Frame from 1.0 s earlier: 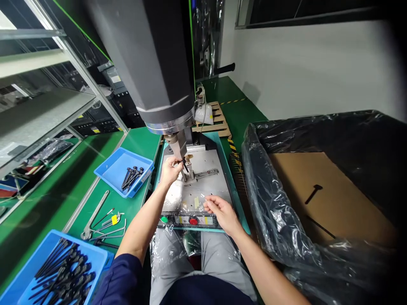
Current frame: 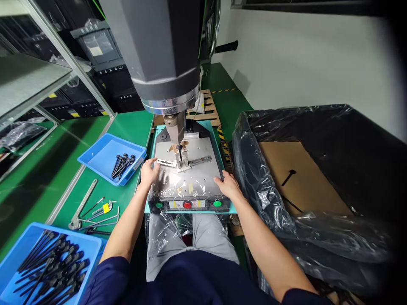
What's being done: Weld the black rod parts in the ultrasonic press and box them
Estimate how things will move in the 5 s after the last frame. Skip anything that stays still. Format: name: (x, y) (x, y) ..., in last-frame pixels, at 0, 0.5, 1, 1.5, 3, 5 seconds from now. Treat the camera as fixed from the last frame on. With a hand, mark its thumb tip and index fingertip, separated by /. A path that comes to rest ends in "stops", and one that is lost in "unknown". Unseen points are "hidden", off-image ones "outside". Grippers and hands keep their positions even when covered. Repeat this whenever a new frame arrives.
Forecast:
clear plastic film sheet: (178, 203) (181, 206) (159, 171) (160, 163) (165, 167) (166, 165)
left hand: (160, 163)/(158, 158) (155, 175)/(153, 176) (129, 156)/(126, 154) (130, 144)/(125, 139) (159, 208)/(151, 205) (144, 198)/(145, 194)
right hand: (216, 177)/(220, 170) (219, 183)/(226, 188) (195, 142)/(202, 144) (185, 132)/(190, 134) (221, 206)/(225, 195) (203, 167)/(205, 156)

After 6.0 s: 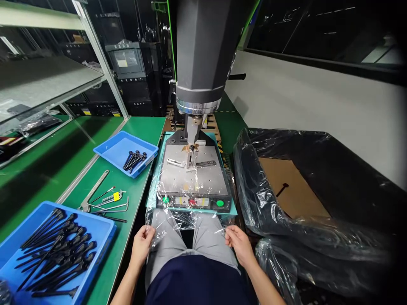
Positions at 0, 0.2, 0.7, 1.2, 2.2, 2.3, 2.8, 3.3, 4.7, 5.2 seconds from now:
black plastic rod with round head: (191, 154) (191, 154) (191, 154) (191, 153) (186, 199) (185, 201) (177, 201) stops
clear plastic film sheet: (188, 208) (188, 209) (188, 208) (176, 200) stops
left hand: (154, 228)/(154, 231) (158, 232)/(156, 234) (158, 232)/(153, 227) (160, 233)/(148, 221) (182, 192)/(181, 186) (180, 193)/(180, 188) (172, 194)/(169, 188) (171, 193)/(170, 188) (177, 192)/(179, 190) (175, 194)/(176, 191)
right hand: (224, 227)/(226, 231) (223, 230)/(224, 234) (228, 222)/(233, 221) (194, 152)/(195, 145) (185, 189)/(186, 187) (183, 189)/(184, 189) (175, 199)/(174, 202) (175, 199)/(176, 201) (179, 198)/(178, 202) (178, 198)/(178, 199)

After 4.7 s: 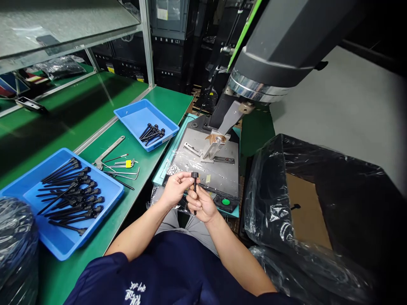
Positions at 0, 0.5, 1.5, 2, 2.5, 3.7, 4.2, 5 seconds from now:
black plastic rod with round head: (195, 188) (194, 187) (198, 182) (190, 181) (182, 179) (202, 194) (203, 193) (203, 190)

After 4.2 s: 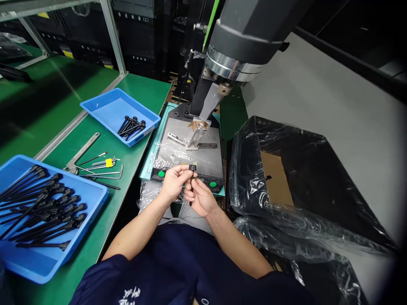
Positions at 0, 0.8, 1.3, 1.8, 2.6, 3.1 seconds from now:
black plastic rod with round head: (192, 180) (193, 177) (193, 177) (192, 176) (190, 175) (188, 171)
left hand: (194, 171)/(192, 170) (193, 168)/(194, 167) (194, 169)/(194, 166) (195, 170)/(195, 166) (191, 168)/(190, 165) (187, 164)/(186, 162)
right hand: (192, 179)/(191, 180) (190, 176)/(191, 178) (191, 177)/(192, 176) (189, 176)/(191, 177) (191, 175)/(187, 180) (186, 171)/(186, 173)

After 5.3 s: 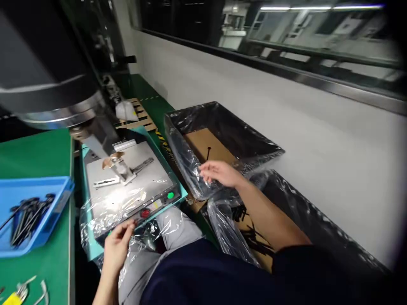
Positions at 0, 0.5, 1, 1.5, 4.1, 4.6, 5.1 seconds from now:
left hand: (133, 227)/(133, 224) (147, 238)/(145, 239) (145, 237)/(145, 237) (151, 227)/(151, 212) unknown

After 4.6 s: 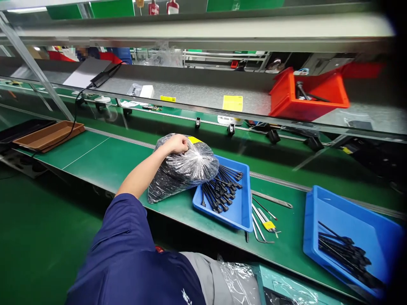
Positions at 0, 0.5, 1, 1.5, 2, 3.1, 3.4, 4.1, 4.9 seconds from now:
small black plastic cap: hidden (254, 220) outside outside outside hidden hidden hidden hidden
left hand: (185, 150)/(186, 150) (258, 224)/(260, 218) outside outside outside unknown

